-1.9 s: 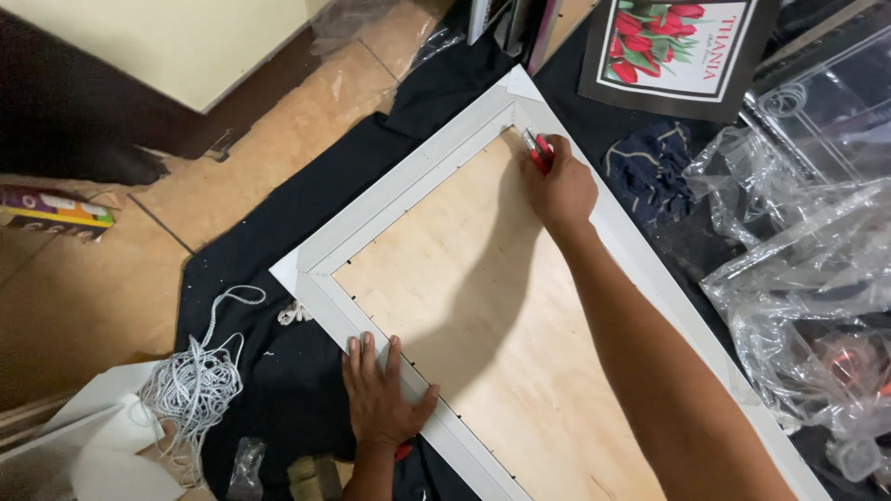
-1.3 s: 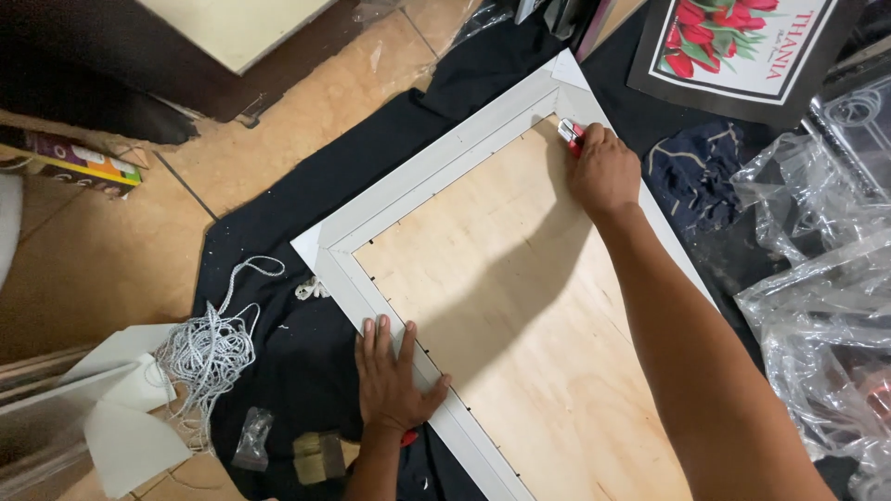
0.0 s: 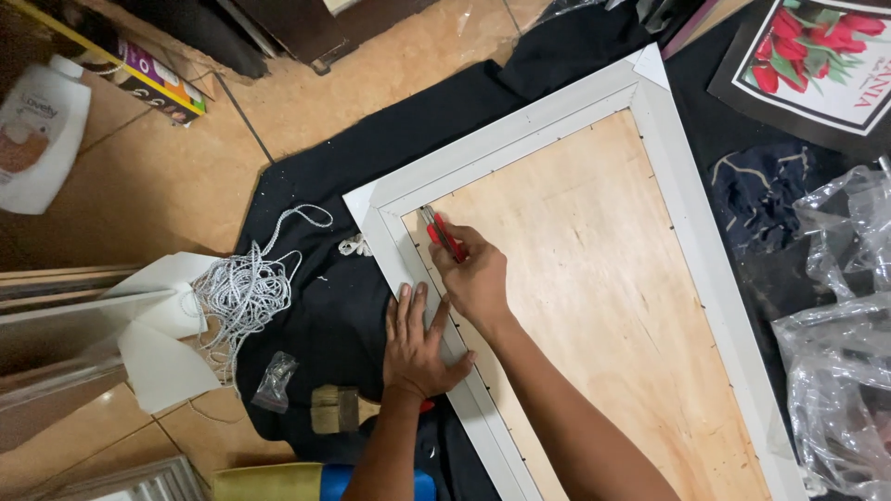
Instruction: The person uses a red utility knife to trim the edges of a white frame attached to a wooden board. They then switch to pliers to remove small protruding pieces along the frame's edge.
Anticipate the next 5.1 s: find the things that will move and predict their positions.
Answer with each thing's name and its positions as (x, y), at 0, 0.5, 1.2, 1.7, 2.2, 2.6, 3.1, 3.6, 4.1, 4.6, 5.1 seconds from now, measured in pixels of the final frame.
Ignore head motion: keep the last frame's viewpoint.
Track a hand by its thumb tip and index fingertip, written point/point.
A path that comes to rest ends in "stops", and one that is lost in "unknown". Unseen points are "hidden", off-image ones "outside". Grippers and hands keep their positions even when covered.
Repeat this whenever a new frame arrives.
red utility knife: (445, 238) (455, 228) (443, 238) (449, 240) (440, 247) (436, 250) (477, 290) (482, 317) (512, 322) (587, 430) (629, 483)
left hand: (474, 350)/(450, 294) (474, 351)/(448, 293) (473, 350)/(449, 293) (474, 349)/(449, 293) (473, 349)/(448, 296) (474, 349)/(448, 295) (474, 349)/(436, 290) (472, 348)/(452, 291) (470, 348)/(450, 291) (469, 335)/(450, 296) (443, 277)/(413, 268)
right hand: (432, 243)/(441, 226) (451, 244)/(458, 224) (451, 246)/(445, 234) (440, 267)/(443, 247) (421, 266)/(412, 249) (427, 268)/(417, 258) (483, 294)/(491, 285) (483, 321)/(490, 315) (509, 331)/(526, 323) (582, 442)/(594, 416) (622, 496)/(634, 474)

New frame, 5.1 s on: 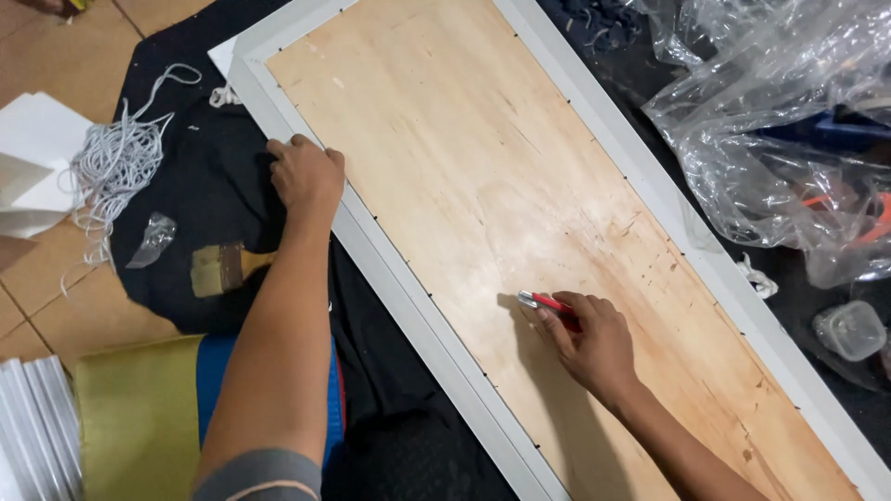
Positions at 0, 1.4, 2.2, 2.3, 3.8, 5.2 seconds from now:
red utility knife: (548, 305) (475, 62) (517, 33) (517, 30) (397, 214) (455, 295)
left hand: (331, 154)/(301, 150) (386, 300)/(369, 237) (388, 297)/(371, 234) (389, 297)/(371, 235) (390, 308)/(337, 231) (394, 258)/(329, 244)
right hand: (539, 313)/(555, 300) (493, 49)/(489, 66) (518, 39)/(528, 38) (524, 41)/(531, 43) (394, 219)/(402, 211) (454, 297)/(464, 292)

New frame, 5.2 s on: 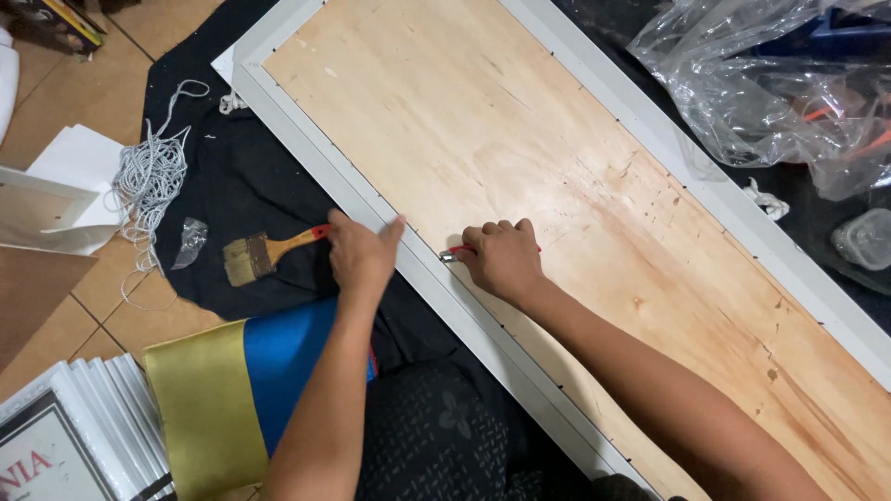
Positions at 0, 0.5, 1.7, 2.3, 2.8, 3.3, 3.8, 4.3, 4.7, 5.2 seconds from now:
red utility knife: (464, 252) (468, 250) (531, 318) (523, 320) (592, 314) (608, 379) (589, 386) (586, 395) (676, 426) (668, 464)
left hand: (402, 225)/(341, 220) (442, 261)/(392, 268) (463, 354)/(506, 290) unknown
right hand: (462, 254)/(472, 249) (477, 253)/(481, 247) (529, 323)/(535, 314) (523, 325)/(528, 317) (581, 316)/(589, 317) (595, 382)/(608, 379) (580, 390)/(595, 383) (579, 395)/(594, 399) (659, 426)/(673, 427) (656, 466)/(668, 461)

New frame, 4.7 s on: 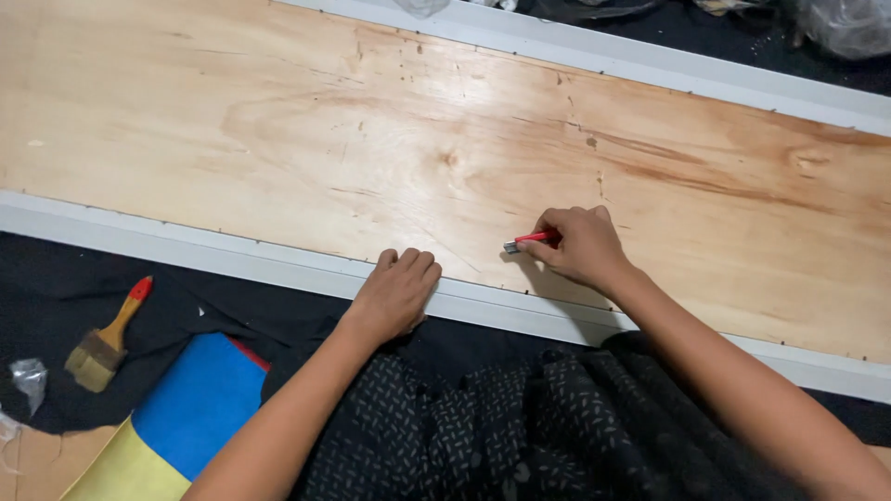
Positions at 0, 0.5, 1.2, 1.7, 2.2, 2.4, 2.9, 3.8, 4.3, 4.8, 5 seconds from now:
red utility knife: (537, 239) (559, 275) (547, 282) (652, 283) (628, 294) (637, 297) (731, 293) (712, 312) (797, 300) (824, 333) (806, 332)
left hand: (417, 312)/(431, 275) (422, 319)/(437, 273) (516, 330)/(522, 286) (517, 330)/(521, 295) (587, 347)/(611, 284) (585, 346)/(610, 296) (590, 346)/(609, 311) (664, 363)/(686, 309) (668, 360)/(690, 321) (673, 366)/(705, 313) (673, 366)/(720, 295)
right hand: (522, 249)/(539, 242) (550, 282)/(560, 272) (542, 284)/(553, 277) (633, 290)/(650, 282) (619, 300)/(632, 290) (626, 298)/(640, 297) (726, 296)/(731, 288) (708, 321)/(712, 312) (781, 309)/(792, 296) (815, 337)/(817, 330) (804, 336)/(805, 327)

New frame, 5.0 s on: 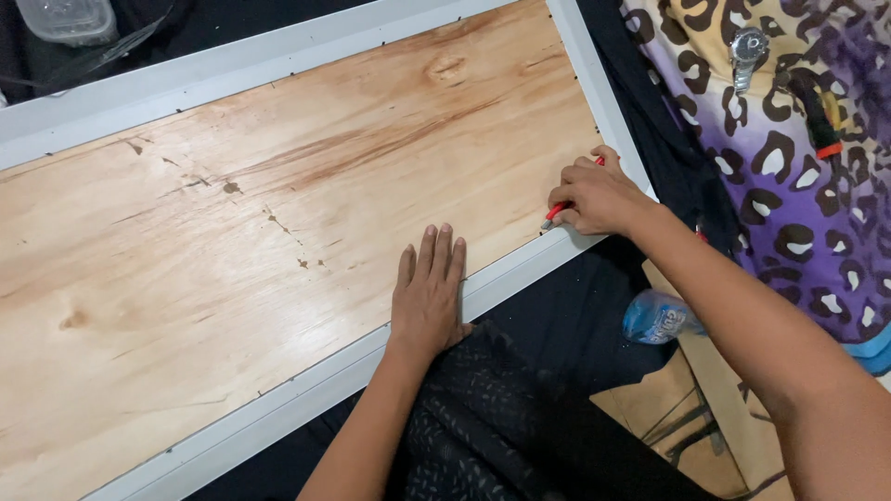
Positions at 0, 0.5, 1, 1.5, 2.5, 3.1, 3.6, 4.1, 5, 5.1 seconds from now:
red utility knife: (558, 210) (554, 211) (587, 204) (559, 229) (593, 230) (579, 193) (585, 194) (617, 176) (614, 174) (620, 170)
left hand: (473, 331)/(463, 242) (472, 329)/(465, 241) (475, 328)/(463, 241) (481, 328)/(462, 240) (402, 286)/(373, 213) (401, 285)/(380, 211) (400, 286)/(376, 214) (402, 283)/(379, 211) stops
right hand: (558, 216)/(555, 206) (552, 222)/(550, 213) (546, 216)/(577, 221) (542, 235)/(547, 262) (601, 205)/(584, 212) (596, 180)/(589, 186) (599, 183)/(597, 179) (610, 173)/(624, 170) (612, 180)/(618, 176) (610, 173)/(631, 159)

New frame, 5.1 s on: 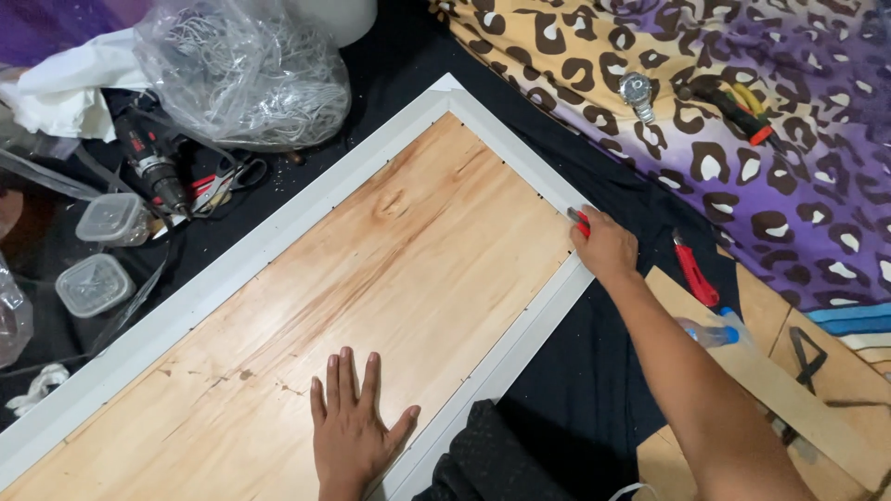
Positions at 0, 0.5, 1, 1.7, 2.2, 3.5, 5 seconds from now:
red utility knife: (582, 223) (526, 233) (537, 226) (546, 199) (588, 249) (532, 230) (556, 183)
right hand: (573, 229)/(589, 209) (531, 216)/(531, 223) (542, 210)/(538, 205) (546, 205)/(551, 198) (576, 253)/(592, 237) (538, 208)/(530, 210) (542, 185)/(560, 179)

